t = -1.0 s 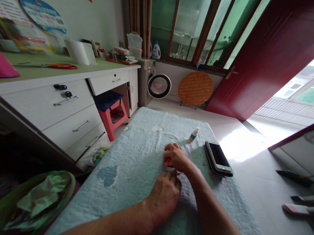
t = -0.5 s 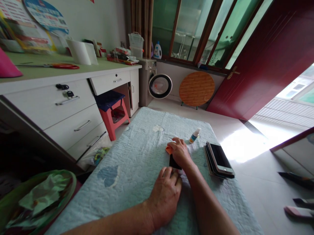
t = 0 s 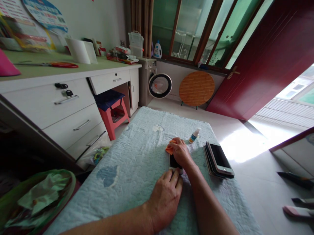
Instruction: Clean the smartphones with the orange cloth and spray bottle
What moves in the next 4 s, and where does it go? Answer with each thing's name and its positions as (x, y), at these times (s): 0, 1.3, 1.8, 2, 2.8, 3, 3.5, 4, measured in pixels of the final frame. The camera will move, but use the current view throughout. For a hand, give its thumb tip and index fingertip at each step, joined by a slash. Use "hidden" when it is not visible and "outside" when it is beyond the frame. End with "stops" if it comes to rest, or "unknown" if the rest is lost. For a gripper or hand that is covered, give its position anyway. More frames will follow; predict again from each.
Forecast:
orange cloth: (170, 148) (171, 141) (168, 148) (168, 155) (170, 144) (170, 142) (167, 160) (170, 144)
white smartphone: (175, 161) (175, 161) (175, 161) (174, 162) (177, 159) (177, 159) (177, 155) (176, 160)
left hand: (178, 189)/(183, 178) (176, 187)/(183, 177) (175, 185)/(181, 179) (175, 183)/(182, 177) (179, 189)/(182, 179) (180, 189)/(182, 179) stops
right hand: (171, 148)/(167, 149) (168, 147)/(167, 146) (169, 149)/(166, 154) (168, 155)/(167, 160) (171, 146)/(169, 149) (171, 143)/(169, 147) (168, 168)/(166, 171) (171, 143)/(169, 146)

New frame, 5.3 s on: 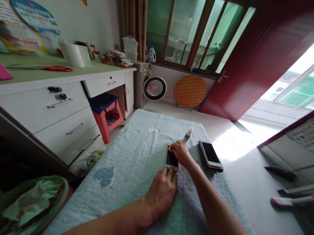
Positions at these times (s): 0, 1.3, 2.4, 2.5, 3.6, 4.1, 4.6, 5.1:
orange cloth: (171, 148) (173, 170) (174, 170) (172, 169) (187, 159) (189, 161) (192, 164) (192, 164)
left hand: (175, 184)/(179, 175) (163, 165)/(171, 163) (166, 166)/(171, 162) (166, 166)/(172, 162) (166, 169)/(169, 162) (161, 160)/(165, 153) stops
right hand: (172, 149)/(170, 151) (176, 170)/(174, 171) (177, 168)/(177, 170) (174, 167)/(173, 169) (188, 159)/(185, 157) (176, 159)/(176, 156) (167, 165)/(171, 152) (168, 164)/(173, 152)

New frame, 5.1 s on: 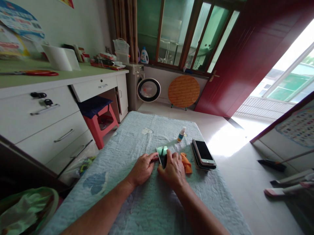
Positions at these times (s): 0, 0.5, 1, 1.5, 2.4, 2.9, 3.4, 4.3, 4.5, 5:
orange cloth: (186, 163) (186, 163) (186, 163) (186, 163) (170, 157) (161, 168) (165, 156) hidden hidden (165, 168)
left hand: (153, 163)/(160, 154) (156, 163)/(159, 151) (165, 174)/(162, 150) (161, 173)/(165, 161) (160, 171)/(159, 154) (161, 171)/(160, 156) (160, 172)/(161, 156) (158, 166)/(161, 158) stops
right hand: (162, 164)/(167, 152) (162, 162)/(166, 151) (164, 156)/(161, 158) (168, 160)/(166, 163) (171, 159)/(168, 155) (160, 169)/(157, 173) (166, 156)/(163, 157) (161, 170)/(158, 170) (157, 169)/(154, 168) (167, 171)/(165, 171)

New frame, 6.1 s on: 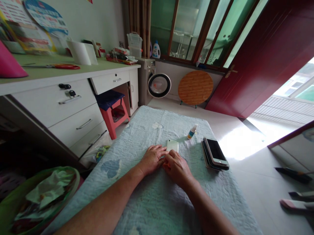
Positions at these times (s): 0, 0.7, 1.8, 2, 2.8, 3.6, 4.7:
orange cloth: (166, 163) (172, 166) (178, 164) (171, 159) (175, 147) (176, 151) (183, 165)
left hand: (167, 160)/(171, 152) (167, 160)/(171, 153) (167, 161)/(170, 154) (169, 160)/(169, 147) (169, 167)/(169, 150) stops
right hand: (166, 164)/(165, 164) (173, 166)/(172, 165) (178, 159)/(181, 155) (173, 157)/(174, 159) (176, 149)/(173, 150) (178, 149)/(174, 148) (183, 160)/(178, 159)

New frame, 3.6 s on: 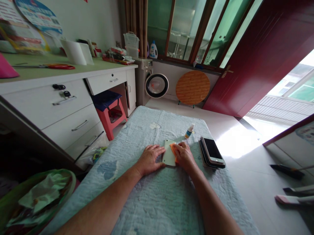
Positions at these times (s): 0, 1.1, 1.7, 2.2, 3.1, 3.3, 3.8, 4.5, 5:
orange cloth: (174, 150) (180, 165) (177, 163) (174, 142) (171, 142) (170, 141) (167, 139) (169, 140) (169, 141)
right hand: (175, 149)/(172, 148) (180, 159)/(175, 158) (176, 158)/(172, 158) (174, 141)/(172, 142) (171, 142)/(168, 141) (170, 141)/(168, 141) (167, 140)/(167, 140) (172, 140)/(168, 137) (172, 141)/(169, 140)

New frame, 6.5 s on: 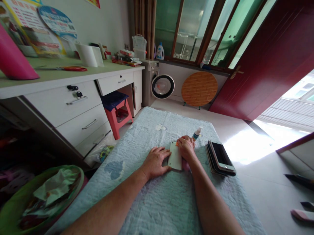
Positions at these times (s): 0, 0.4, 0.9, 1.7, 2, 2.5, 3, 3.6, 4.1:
orange cloth: (179, 144) (173, 141) (176, 142) (181, 146) (182, 155) (185, 165) (175, 146) (176, 162) (178, 144)
white smartphone: (175, 157) (175, 157) (175, 157) (175, 157) (176, 156) (175, 156) (175, 158) (175, 149) (175, 157)
right hand: (179, 140)/(177, 143) (172, 141)/(169, 143) (177, 141)/(174, 142) (184, 145)/(182, 147) (184, 147)/(182, 149) (183, 156)/(182, 158) (177, 146)/(176, 146) (177, 159)/(173, 157) (182, 145)/(178, 143)

